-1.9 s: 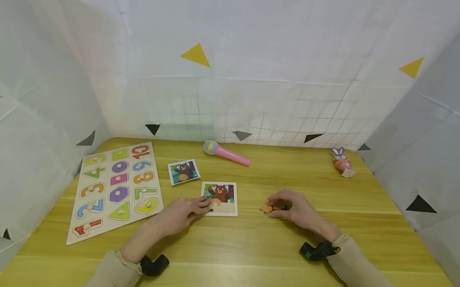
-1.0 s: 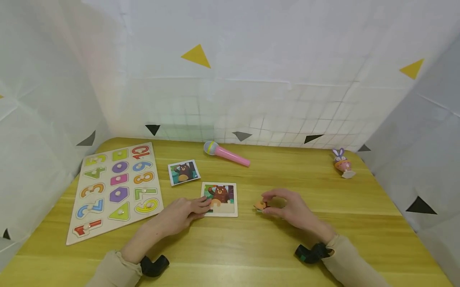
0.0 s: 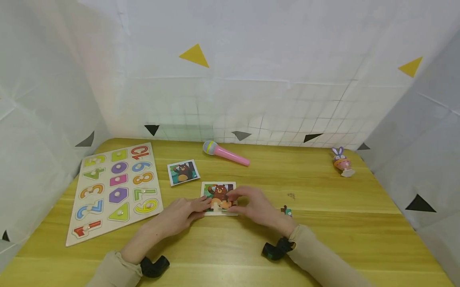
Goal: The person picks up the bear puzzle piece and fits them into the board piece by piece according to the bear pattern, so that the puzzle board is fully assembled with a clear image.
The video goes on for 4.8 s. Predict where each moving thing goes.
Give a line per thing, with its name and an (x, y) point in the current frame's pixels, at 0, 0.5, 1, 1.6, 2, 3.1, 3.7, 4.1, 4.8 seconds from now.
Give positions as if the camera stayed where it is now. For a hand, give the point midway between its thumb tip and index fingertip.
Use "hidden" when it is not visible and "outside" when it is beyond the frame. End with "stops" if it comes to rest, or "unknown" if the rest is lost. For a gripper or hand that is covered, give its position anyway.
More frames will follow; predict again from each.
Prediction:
right hand: (231, 204) (222, 205) (222, 206) (222, 206) (223, 204) (225, 202) (228, 202) (255, 201) (287, 205)

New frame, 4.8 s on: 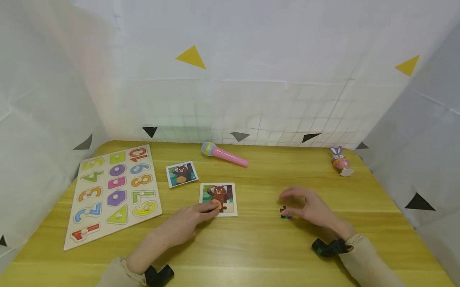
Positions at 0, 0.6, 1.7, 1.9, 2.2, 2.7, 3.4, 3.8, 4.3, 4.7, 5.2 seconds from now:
teal and brown corner puzzle piece: (286, 213) (286, 211) (284, 208) (283, 208) (283, 207) (280, 204) (255, 204) (248, 205) (238, 205) (231, 203) (229, 205)
left hand: (214, 216) (214, 216) (219, 215) (222, 216) (224, 217) (225, 219) stops
right hand: (286, 206) (287, 213) (287, 208) (287, 208) (286, 208) (283, 205) (260, 205) (252, 207) (240, 206) (235, 205) (231, 207)

